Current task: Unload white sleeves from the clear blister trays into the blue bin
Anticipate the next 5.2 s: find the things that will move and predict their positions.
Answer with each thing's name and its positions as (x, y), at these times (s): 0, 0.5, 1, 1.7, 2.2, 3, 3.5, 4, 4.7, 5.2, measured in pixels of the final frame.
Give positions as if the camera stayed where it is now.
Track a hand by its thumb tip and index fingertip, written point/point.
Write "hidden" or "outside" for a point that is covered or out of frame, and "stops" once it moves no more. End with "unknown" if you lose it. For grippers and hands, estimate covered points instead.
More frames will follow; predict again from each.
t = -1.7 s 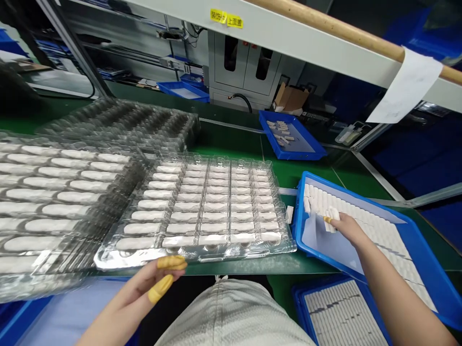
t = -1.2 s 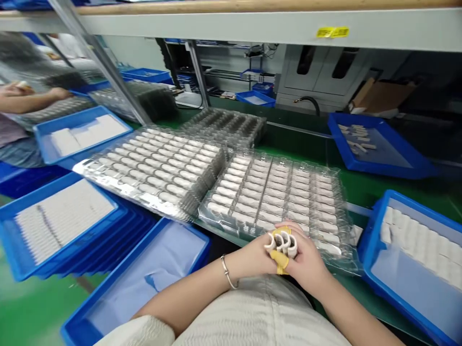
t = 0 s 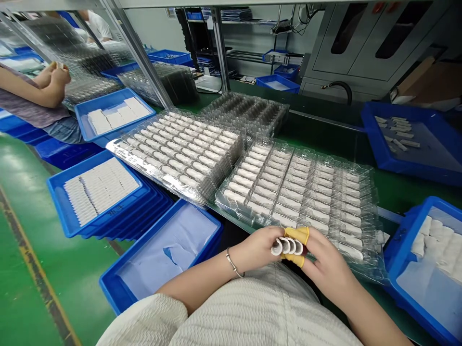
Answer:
white curved sleeve: (298, 248) (300, 250) (291, 242) (295, 215) (301, 230) (298, 228) (297, 228) (297, 221) (260, 188) (263, 140)
white curved sleeve: (292, 246) (296, 247) (287, 242) (289, 216) (295, 230) (279, 213) (278, 213) (275, 214) (242, 186) (227, 180)
white curved sleeve: (285, 246) (290, 245) (284, 243) (283, 218) (289, 231) (274, 213) (273, 212) (270, 214) (237, 186) (223, 182)
white curved sleeve: (277, 247) (282, 246) (280, 244) (277, 219) (282, 233) (268, 212) (268, 211) (264, 214) (233, 187) (220, 184)
left hand: (286, 256)/(288, 250) (292, 259)/(290, 248) (291, 258)/(288, 248) (309, 233)/(306, 210) (309, 244)/(314, 223) (297, 221)/(297, 217) (296, 220)/(294, 217) (292, 224)/(293, 217) (253, 185)/(255, 184) (234, 176)/(240, 177)
right hand: (291, 251)/(282, 234) (289, 249)/(284, 237) (294, 248)/(290, 252) (299, 229)/(296, 218) (298, 232)/(292, 225) (305, 228)/(297, 232) (304, 227)/(294, 224) (306, 235)/(306, 239) (272, 194)/(268, 191) (266, 142)/(266, 141)

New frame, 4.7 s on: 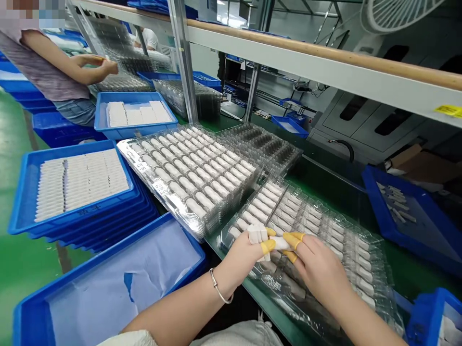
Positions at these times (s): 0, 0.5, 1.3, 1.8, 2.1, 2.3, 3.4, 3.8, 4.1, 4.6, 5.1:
white curved sleeve: (280, 243) (278, 180) (276, 186) stops
white curved sleeve: (263, 237) (245, 223) (247, 227) (289, 254) (296, 262) (295, 266) (278, 255) (291, 227) (298, 194) (293, 196) (294, 197)
white curved sleeve: (258, 235) (236, 219) (238, 229) (269, 257) (278, 266) (279, 266) (263, 245) (259, 239) (257, 235) (256, 233) (275, 255)
white curved sleeve: (253, 235) (236, 225) (235, 230) (259, 253) (265, 259) (266, 260) (254, 243) (253, 240) (251, 238) (250, 236) (261, 252)
left hand: (280, 242)/(277, 237) (257, 224)/(258, 221) (261, 232)/(263, 218) (293, 268)/(290, 253) (301, 278)/(298, 263) (300, 281)/(295, 260) (282, 249)/(274, 254) (279, 245)/(276, 238) (275, 243)/(273, 232) (273, 240)/(272, 230) (292, 265)/(291, 241)
right hand: (292, 253)/(286, 247) (282, 183)/(281, 181) (264, 239)/(260, 236) (306, 272)/(304, 278) (314, 285)/(313, 294) (308, 284)/(309, 288) (289, 276)/(285, 252) (290, 237)/(287, 230) (305, 199)/(303, 196) (302, 199)/(299, 201) (281, 274)/(277, 272)

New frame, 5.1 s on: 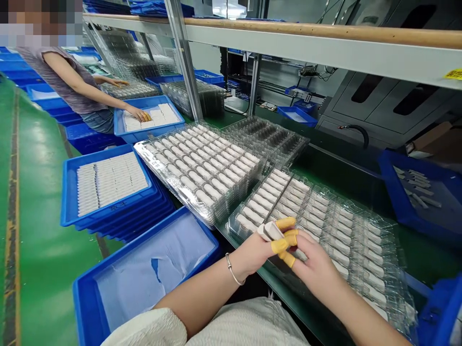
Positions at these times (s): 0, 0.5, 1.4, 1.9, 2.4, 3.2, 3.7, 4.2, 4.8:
white curved sleeve: (275, 233) (289, 238) (298, 254) (289, 243) (280, 232) (297, 190) stops
white curved sleeve: (263, 233) (271, 238) (274, 243) (266, 237) (258, 231) (253, 224) (261, 233) (289, 240) (294, 244)
left hand: (291, 242)/(293, 223) (302, 252)/(298, 237) (303, 262)/(294, 254) unknown
right hand: (283, 252)/(280, 251) (296, 256)/(299, 260) (300, 252)/(297, 233) unknown

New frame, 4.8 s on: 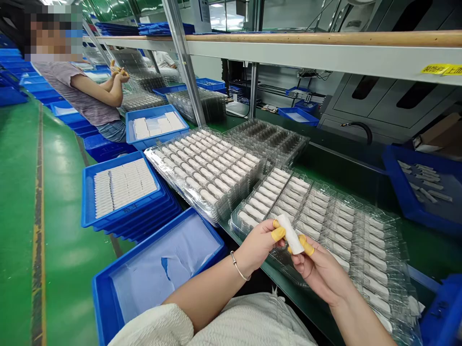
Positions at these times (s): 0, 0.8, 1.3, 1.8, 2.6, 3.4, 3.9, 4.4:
white curved sleeve: (290, 235) (292, 221) (293, 190) (297, 191) stops
left hand: (290, 230)/(286, 236) (280, 221)/(283, 227) (276, 223)/(280, 226) (277, 227)/(272, 221) (280, 225)/(273, 219) (281, 226)/(276, 220) (280, 227)/(277, 224) (277, 226)/(275, 223)
right hand: (300, 239)/(295, 242) (299, 229)/(294, 222) (298, 194)/(300, 195) (338, 206)/(330, 202) (452, 314)/(457, 312) (451, 314)/(460, 317) (437, 302)/(441, 307) (450, 309)/(456, 316)

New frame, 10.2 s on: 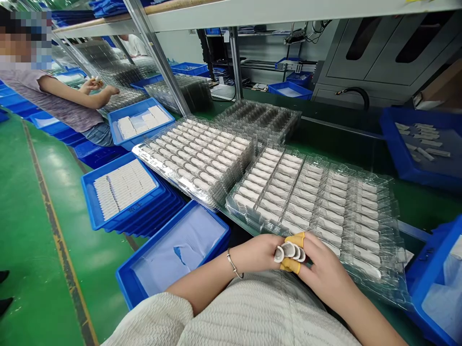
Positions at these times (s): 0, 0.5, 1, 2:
left hand: (290, 270)/(286, 264) (292, 280)/(288, 268) (284, 276)/(271, 265) (297, 281)/(293, 255)
right hand: (288, 257)/(285, 247) (291, 258)/(285, 252) (292, 257)/(286, 252) (291, 253)/(288, 236)

